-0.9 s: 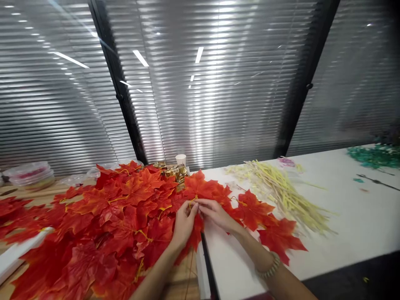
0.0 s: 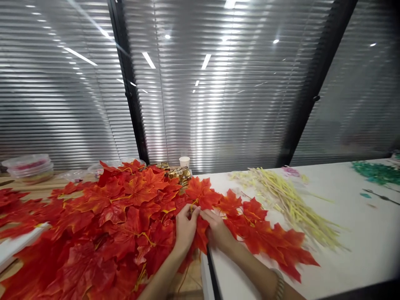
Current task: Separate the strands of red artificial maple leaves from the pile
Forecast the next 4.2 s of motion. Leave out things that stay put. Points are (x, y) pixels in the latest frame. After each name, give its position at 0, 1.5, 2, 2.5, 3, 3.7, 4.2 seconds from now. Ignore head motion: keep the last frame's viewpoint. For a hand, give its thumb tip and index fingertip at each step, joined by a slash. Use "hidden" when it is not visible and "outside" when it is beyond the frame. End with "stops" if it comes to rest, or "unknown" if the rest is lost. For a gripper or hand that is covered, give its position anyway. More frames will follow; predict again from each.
left hand: (200, 206)/(200, 213) (206, 211)/(207, 207) (204, 213)/(206, 208) (204, 213)/(208, 209) (204, 214)/(209, 210) (202, 214)/(209, 212) (201, 211)/(202, 208)
right hand: (206, 223)/(191, 211) (207, 212)/(202, 214) (207, 214)/(201, 215) (208, 213)/(203, 218) (205, 215)/(204, 220) (203, 213)/(206, 224) (203, 215)/(201, 222)

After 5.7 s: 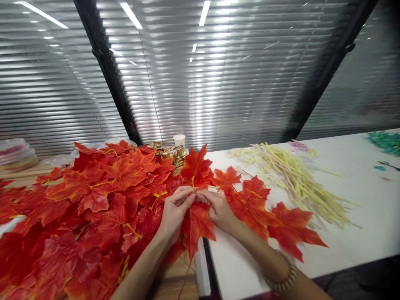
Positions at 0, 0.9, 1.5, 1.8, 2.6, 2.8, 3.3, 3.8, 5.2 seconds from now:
left hand: (197, 194)/(198, 188) (197, 197)/(198, 192) (199, 198)/(198, 198) (197, 197)/(198, 199) (192, 198)/(193, 209) (193, 197)/(193, 210) (191, 197)/(194, 206) (194, 197)/(194, 206) (186, 189)/(189, 191)
right hand: (205, 202)/(193, 200) (200, 195)/(199, 205) (199, 196)/(201, 207) (197, 198)/(197, 209) (193, 200)/(199, 210) (196, 203)/(195, 206) (193, 200)/(200, 210) (194, 200)/(198, 210) (197, 194)/(193, 198)

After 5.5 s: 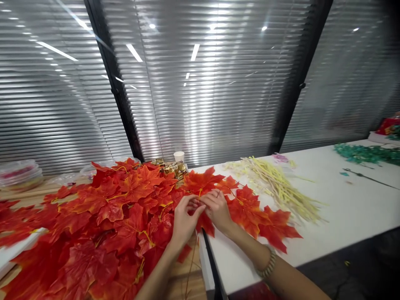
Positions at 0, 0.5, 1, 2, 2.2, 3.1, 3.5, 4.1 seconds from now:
left hand: (202, 205)/(201, 199) (195, 202)/(193, 198) (201, 203)/(198, 198) (204, 204)/(199, 200) (204, 200)/(202, 199) stops
right hand: (201, 200)/(197, 203) (197, 204)/(190, 201) (198, 198)/(198, 200) (200, 196)/(200, 199) (200, 195)/(201, 200) (199, 194)/(199, 198) (199, 194)/(198, 198) (202, 192)/(199, 190)

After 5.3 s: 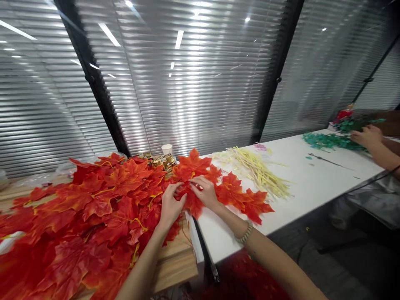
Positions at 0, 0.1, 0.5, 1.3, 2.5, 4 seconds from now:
red maple leaf garland on red string: (226, 190) (227, 188) (233, 188) (226, 186) (222, 188) (227, 214)
left hand: (187, 194)/(185, 184) (189, 193)/(188, 187) (203, 208)/(203, 204) (183, 187)/(181, 185) (178, 183)/(177, 183) (214, 289)/(212, 261)
right hand: (189, 183)/(189, 181) (195, 178)/(195, 176) (207, 169)/(207, 169) (196, 181)/(193, 173) (185, 193)/(188, 200) (232, 185)/(235, 185)

